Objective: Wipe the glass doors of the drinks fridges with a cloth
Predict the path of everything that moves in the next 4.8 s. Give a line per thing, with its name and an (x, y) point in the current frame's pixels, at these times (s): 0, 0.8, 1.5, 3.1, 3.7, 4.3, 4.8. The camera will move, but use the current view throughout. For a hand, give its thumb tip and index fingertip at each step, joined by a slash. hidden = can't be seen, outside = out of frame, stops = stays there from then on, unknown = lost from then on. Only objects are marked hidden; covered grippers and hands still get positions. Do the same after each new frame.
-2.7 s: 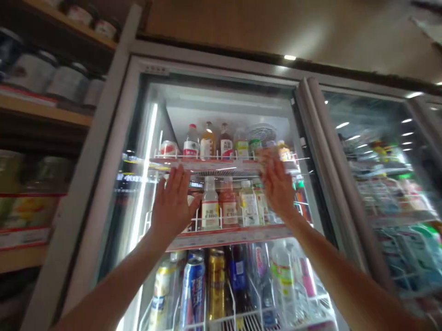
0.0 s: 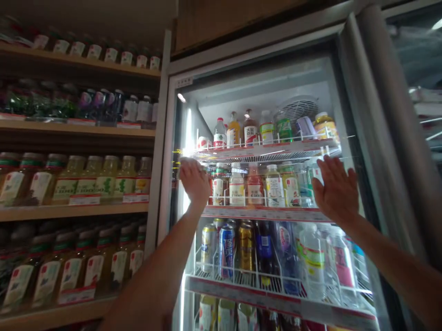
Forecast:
crumpled pale cloth: (189, 169) (251, 175) (226, 184) (206, 189) (237, 201) (244, 203) (250, 204)
left hand: (203, 169)/(196, 157) (257, 186)/(260, 171) (235, 194)/(234, 178) (217, 203)/(217, 188) (239, 214)/(240, 197) (246, 218)/(249, 202) (258, 218)/(258, 201)
right hand: (314, 179)/(318, 160) (314, 184)/(316, 165) (290, 188)/(297, 167) unknown

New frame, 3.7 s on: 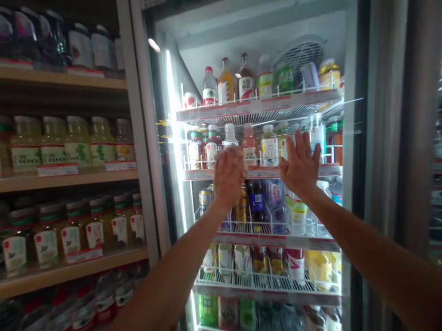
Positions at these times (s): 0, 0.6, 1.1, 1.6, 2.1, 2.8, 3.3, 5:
crumpled pale cloth: (232, 160) (239, 162) (246, 162) (194, 166) (203, 163) (243, 171) (238, 187) (323, 137)
left hand: (234, 172)/(235, 155) (241, 176)/(244, 160) (253, 174)/(254, 158) (219, 174)/(213, 157) (224, 174)/(219, 158) (243, 185)/(248, 169) (233, 197)/(239, 183) (210, 217)/(200, 189)
right hand: (279, 158)/(286, 134) (291, 165)/(293, 144) (291, 168)/(297, 146) (293, 170)/(297, 150) (292, 171)/(297, 150) (292, 172)/(298, 151) (289, 174)/(296, 152) (307, 155)/(315, 133)

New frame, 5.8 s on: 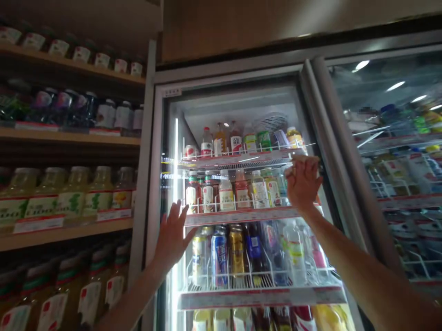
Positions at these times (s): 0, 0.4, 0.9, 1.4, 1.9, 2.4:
crumpled pale cloth: (303, 166) (308, 165) (306, 151) (333, 212) (383, 240) hidden
glass fridge door with metal frame: (246, 248) (246, 248) (246, 248) (246, 248) (265, 256) outside
left hand: (195, 227)/(188, 206) (204, 196)/(195, 181) (204, 196)/(195, 181) outside/(328, 304) outside unknown
right hand: (280, 181)/(284, 166) (287, 172)/(291, 159) (284, 160)/(289, 148) (339, 232)/(330, 218) (388, 256)/(384, 232) unknown

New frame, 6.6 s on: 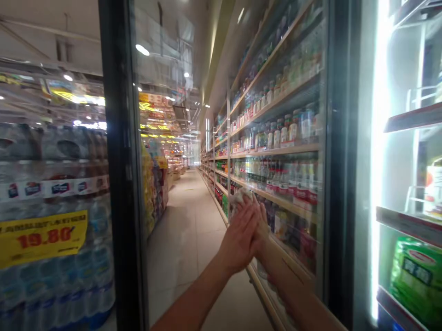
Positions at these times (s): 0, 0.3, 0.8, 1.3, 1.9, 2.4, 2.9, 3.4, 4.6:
crumpled pale cloth: (244, 202) (259, 201) (199, 177) (177, 176) (196, 190) (218, 194) (264, 179) (274, 189) (280, 218)
left hand: (259, 239)/(262, 215) (260, 217)/(256, 198) (208, 186)/(208, 170) (196, 185)/(189, 168) (203, 203)/(200, 185) (217, 198)/(215, 181) (200, 210)/(186, 189) (207, 209)/(188, 189) (204, 213)/(192, 194)
right hand: (239, 222)/(232, 207) (273, 213)/(275, 196) (273, 219)/(276, 203) (261, 224)/(265, 209) (261, 224)/(264, 208) (242, 223)/(245, 204) (251, 194)/(249, 180) (259, 201)/(261, 184) (266, 226)/(266, 210)

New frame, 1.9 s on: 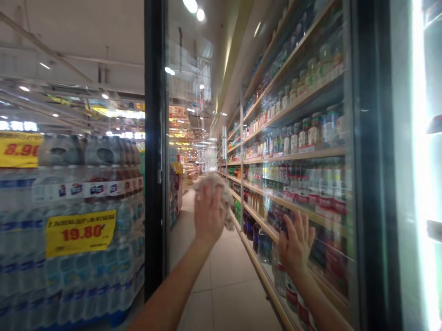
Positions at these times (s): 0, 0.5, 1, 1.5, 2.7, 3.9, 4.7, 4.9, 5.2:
crumpled pale cloth: (215, 194) (237, 198) (284, 185) (296, 194) (303, 226) (255, 248) (271, 238) (226, 268) (221, 227)
left hand: (222, 207)/(219, 189) (235, 203)/(234, 185) (219, 213)/(207, 192) (226, 213)/(208, 193) (222, 217)/(210, 197) (218, 243)/(212, 223) (209, 262)/(204, 240) (196, 258)/(189, 236) (176, 257)/(178, 235)
right hand: (282, 232)/(285, 215) (263, 230)/(266, 209) (270, 199)/(268, 184) (280, 208)/(282, 189) (287, 234)/(288, 217) (259, 262)/(250, 246) (259, 257)/(254, 237) (228, 283)/(213, 272) (217, 254)/(206, 240)

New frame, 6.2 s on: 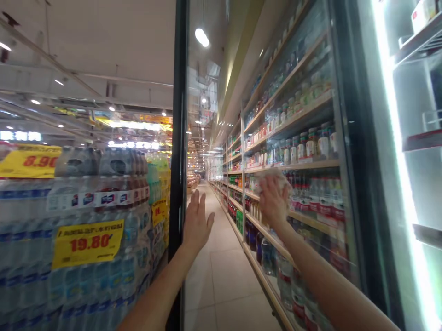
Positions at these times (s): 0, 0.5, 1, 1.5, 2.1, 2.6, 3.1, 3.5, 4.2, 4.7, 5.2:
crumpled pale cloth: (274, 185) (325, 181) (305, 170) (272, 168) (266, 186) (280, 200) (292, 218) (261, 231) (319, 243) (325, 253) (293, 237)
left hand: (212, 211)/(206, 192) (225, 202)/(213, 186) (227, 194)/(214, 177) (226, 195)/(214, 177) (224, 197)/(214, 179) (227, 214)/(215, 194) (231, 223)/(218, 203) (232, 236)/(225, 217) (233, 238)/(225, 219) (232, 244)/(226, 226) (232, 245)/(226, 227)
right hand: (259, 195)/(257, 181) (301, 185)/(307, 172) (290, 179)/(293, 164) (264, 181)/(261, 168) (251, 200)/(245, 187) (275, 210)/(271, 196) (273, 230)/(267, 213) (264, 242)/(254, 227) (301, 248)/(307, 230) (309, 261)/(316, 245) (289, 244)/(287, 228)

